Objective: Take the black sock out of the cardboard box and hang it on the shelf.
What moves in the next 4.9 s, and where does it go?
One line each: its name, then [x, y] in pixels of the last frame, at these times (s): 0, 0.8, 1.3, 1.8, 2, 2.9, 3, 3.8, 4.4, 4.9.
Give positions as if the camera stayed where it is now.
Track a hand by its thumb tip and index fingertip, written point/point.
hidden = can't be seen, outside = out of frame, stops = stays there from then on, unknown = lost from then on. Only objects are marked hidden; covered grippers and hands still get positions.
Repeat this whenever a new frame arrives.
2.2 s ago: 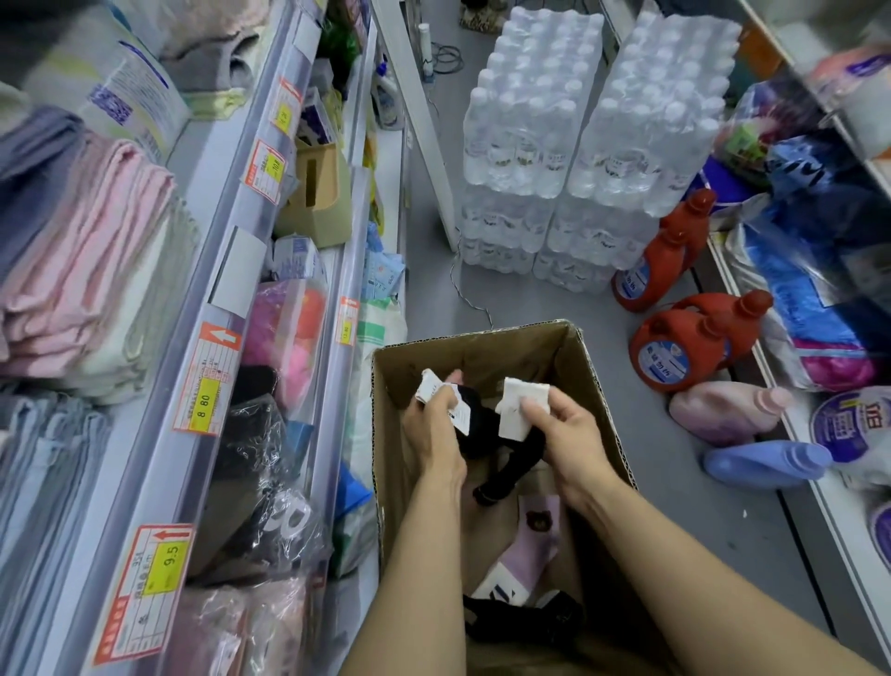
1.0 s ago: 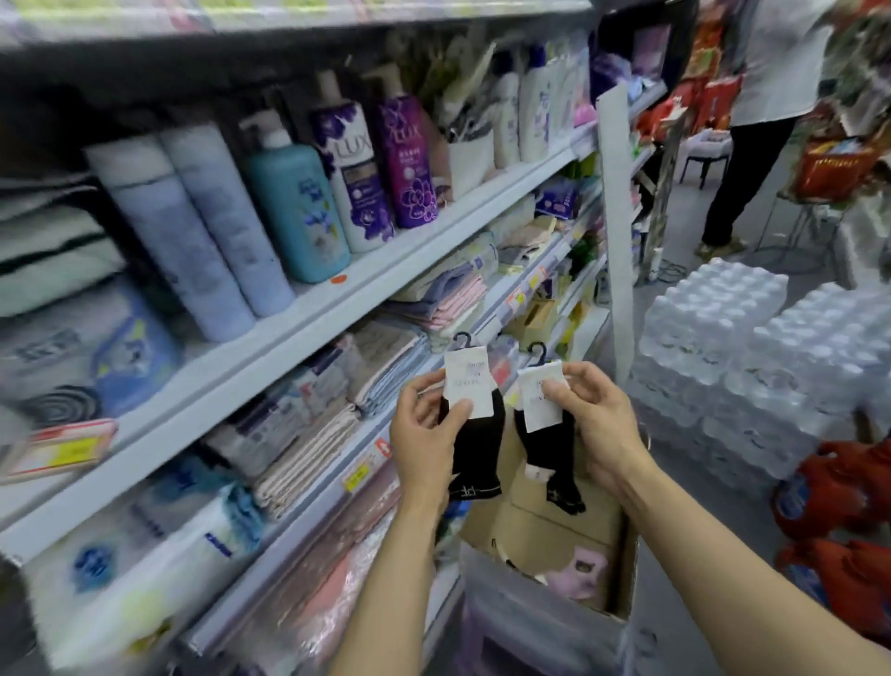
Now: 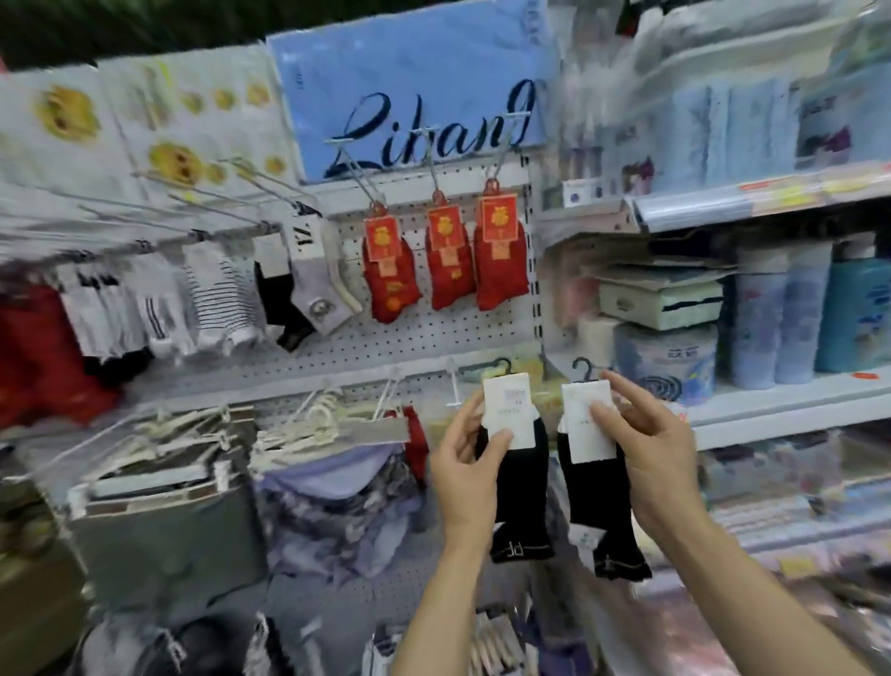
black sock pair with white tag: [518, 470] [284, 438] [248, 399] [268, 370] [270, 361] [326, 297] [325, 293] [308, 298] [310, 290] [310, 290]
black sock pair with white tag: [599, 481] [297, 435] [243, 342] [269, 289] [274, 291] hidden hidden hidden hidden hidden
black sock pair with white heel: hidden hidden hidden hidden hidden [263, 391] [216, 329] [261, 292] hidden hidden
pink bear sock pair: hidden hidden hidden hidden hidden [336, 377] [330, 346] hidden hidden hidden
left hand: [508, 427]/[482, 388] [212, 399]/[182, 360] [163, 354]/[131, 319] [198, 323]/[172, 292] [202, 312]/[174, 282] [230, 226]/[214, 203] [230, 218]/[223, 203] [219, 233]/[220, 221] [228, 358]/[227, 338] [204, 491]/[216, 468]
right hand: [590, 406]/[598, 371] [291, 368]/[301, 339] [237, 284]/[246, 254] [263, 240]/[266, 215] [263, 243]/[263, 219] [275, 256]/[276, 223] [274, 253]/[276, 219] [267, 262]/[270, 237] [245, 345]/[248, 326] [224, 480]/[242, 462]

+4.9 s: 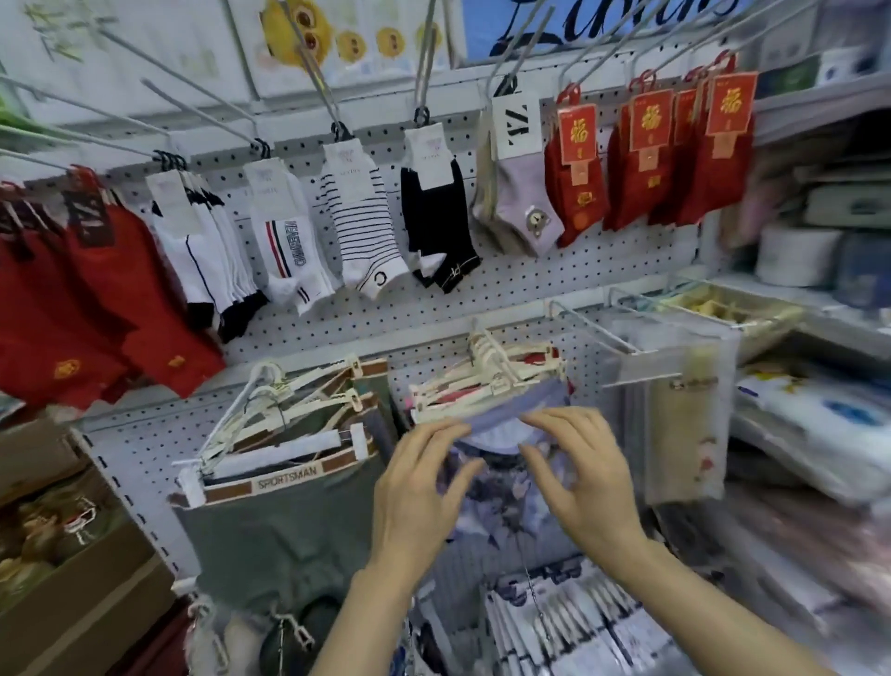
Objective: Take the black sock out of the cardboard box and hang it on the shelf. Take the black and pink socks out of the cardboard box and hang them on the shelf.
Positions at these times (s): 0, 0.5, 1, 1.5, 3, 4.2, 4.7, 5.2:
left hand: [476, 455]/[467, 426] outside outside outside outside outside outside outside
right hand: [524, 438]/[524, 414] outside outside outside outside outside outside outside

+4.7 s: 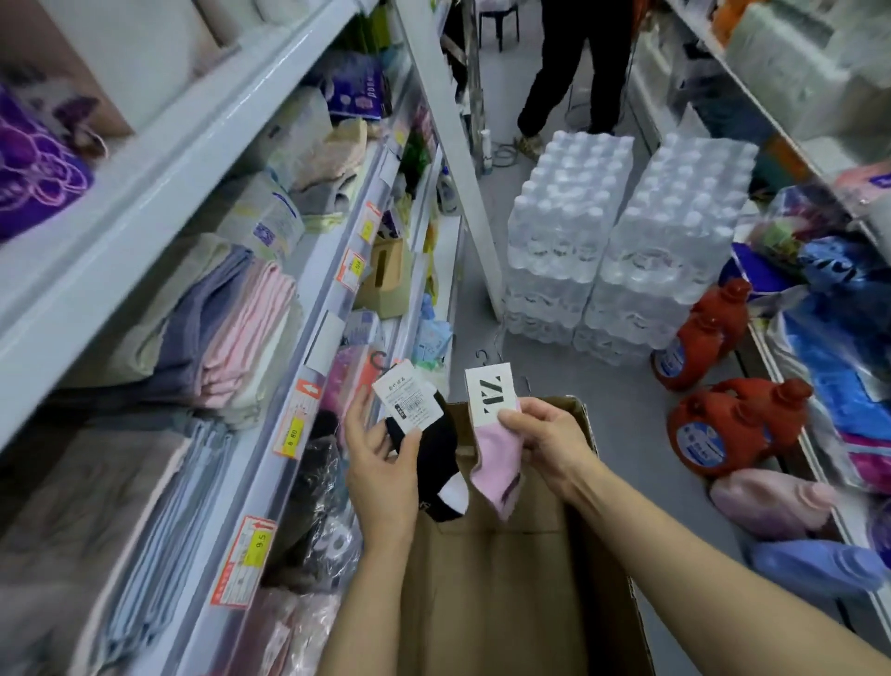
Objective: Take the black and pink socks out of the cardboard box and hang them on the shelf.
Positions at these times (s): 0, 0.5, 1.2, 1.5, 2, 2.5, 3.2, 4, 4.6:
black sock pair with white heel: [429, 446] [387, 460] hidden hidden hidden hidden hidden hidden hidden
left hand: [417, 429]/[377, 388] [366, 484]/[346, 458] unknown

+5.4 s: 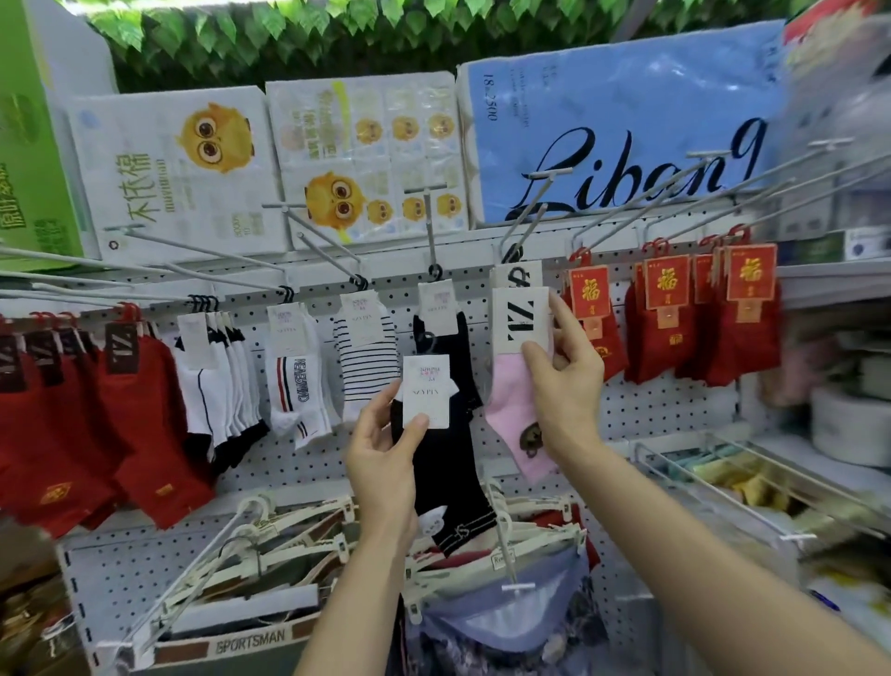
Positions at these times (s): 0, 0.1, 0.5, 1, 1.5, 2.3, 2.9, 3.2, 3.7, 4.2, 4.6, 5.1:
black sock pair with white heel: [443, 453] [448, 451] [466, 431] [488, 419] [472, 392] [450, 369] [425, 574] [425, 574] [430, 576] [419, 525] [440, 462] [460, 370]
pink bear sock pair: [519, 387] [537, 367] [531, 335] stops
left hand: [426, 416]/[400, 380] [433, 412]/[408, 375] [453, 393]/[427, 355] [475, 384]/[450, 349] [447, 333]/[429, 306] [437, 245]/[437, 238] [429, 316]/[423, 292] [396, 431]/[396, 418] [408, 611]/[423, 635] [397, 495]/[370, 456] [437, 390]/[426, 368] [436, 251]/[436, 240]
right hand: [528, 349]/[550, 293] [551, 333]/[577, 280] [543, 305]/[557, 251] [553, 295]/[564, 261] [474, 331]/[478, 288] [455, 312]/[454, 281] [434, 402]/[423, 387] [416, 458]/[415, 460] [428, 498]/[426, 502] [410, 457]/[408, 446] [438, 411]/[435, 386] [463, 318]/[472, 282]

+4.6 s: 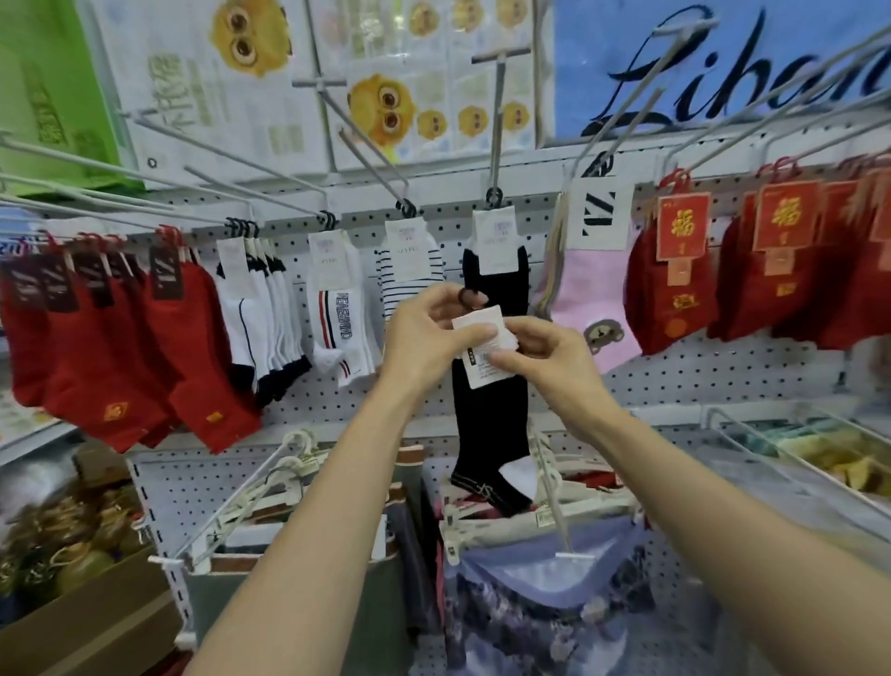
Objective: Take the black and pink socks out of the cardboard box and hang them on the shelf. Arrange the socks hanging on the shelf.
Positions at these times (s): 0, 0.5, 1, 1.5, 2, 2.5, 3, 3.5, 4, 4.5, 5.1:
black sock pair with white heel: [491, 411] [518, 310] [503, 321] [523, 305] [501, 296] stops
red socks with gold square emblem: [30, 341] [30, 341] [30, 341] [30, 341] [30, 341] [30, 341] [30, 341] [30, 341] [30, 341] [30, 341] [68, 349]
left hand: [491, 331]/[479, 307] [501, 161]/[503, 147] [496, 246]/[483, 247] [490, 191]/[486, 167] [497, 165]/[496, 160] [495, 169]/[499, 159] [463, 285]/[460, 265] [367, 446]/[360, 417] [156, 512]/[155, 486] [47, 423]/[54, 388] [46, 303]/[40, 289]
right hand: [491, 356]/[488, 327] [526, 250]/[541, 205] [511, 255]/[525, 219] [526, 238]/[523, 214] [506, 231]/[519, 191] [509, 261]/[515, 211] [498, 304]/[500, 265] [417, 445]/[419, 416] [189, 494]/[205, 474] [73, 412]/[96, 379] [58, 354]/[94, 303]

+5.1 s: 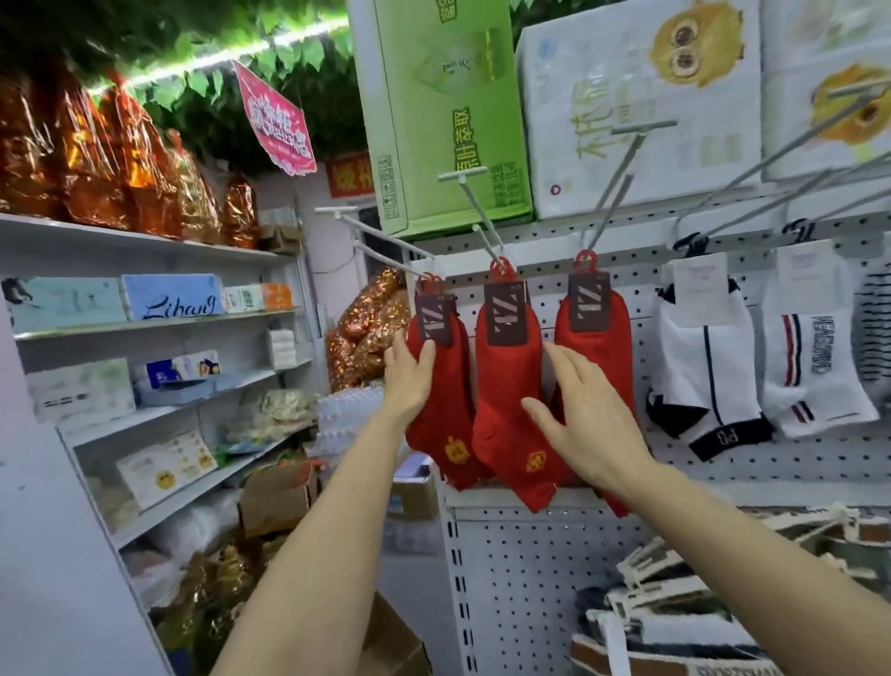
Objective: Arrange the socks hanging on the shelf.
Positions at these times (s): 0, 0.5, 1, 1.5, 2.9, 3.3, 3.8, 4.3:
red socks with gold square emblem: [441, 390] [439, 385] [420, 418] [431, 435] stops
red socks with gold diamond emblem: [510, 393] [510, 393] [509, 383] [506, 402] [518, 430] [515, 391] stops
red socks with small gold mark: [596, 348] [596, 348] [596, 348] [596, 348] [596, 348] [596, 348] [599, 396] [615, 398]
left hand: [430, 341]/[404, 329] [446, 322]/[441, 314] [418, 321]/[416, 308] [477, 280]/[441, 227] [483, 238]/[493, 221] [581, 340]/[584, 309] [592, 336]/[550, 322] [603, 317]/[595, 302]
right hand: [524, 393]/[548, 335] [506, 390]/[538, 339] [510, 393]/[542, 341] [492, 356]/[534, 312] [497, 351]/[502, 319] [572, 363]/[571, 330] [701, 364]/[721, 307] [712, 315]/[751, 277]

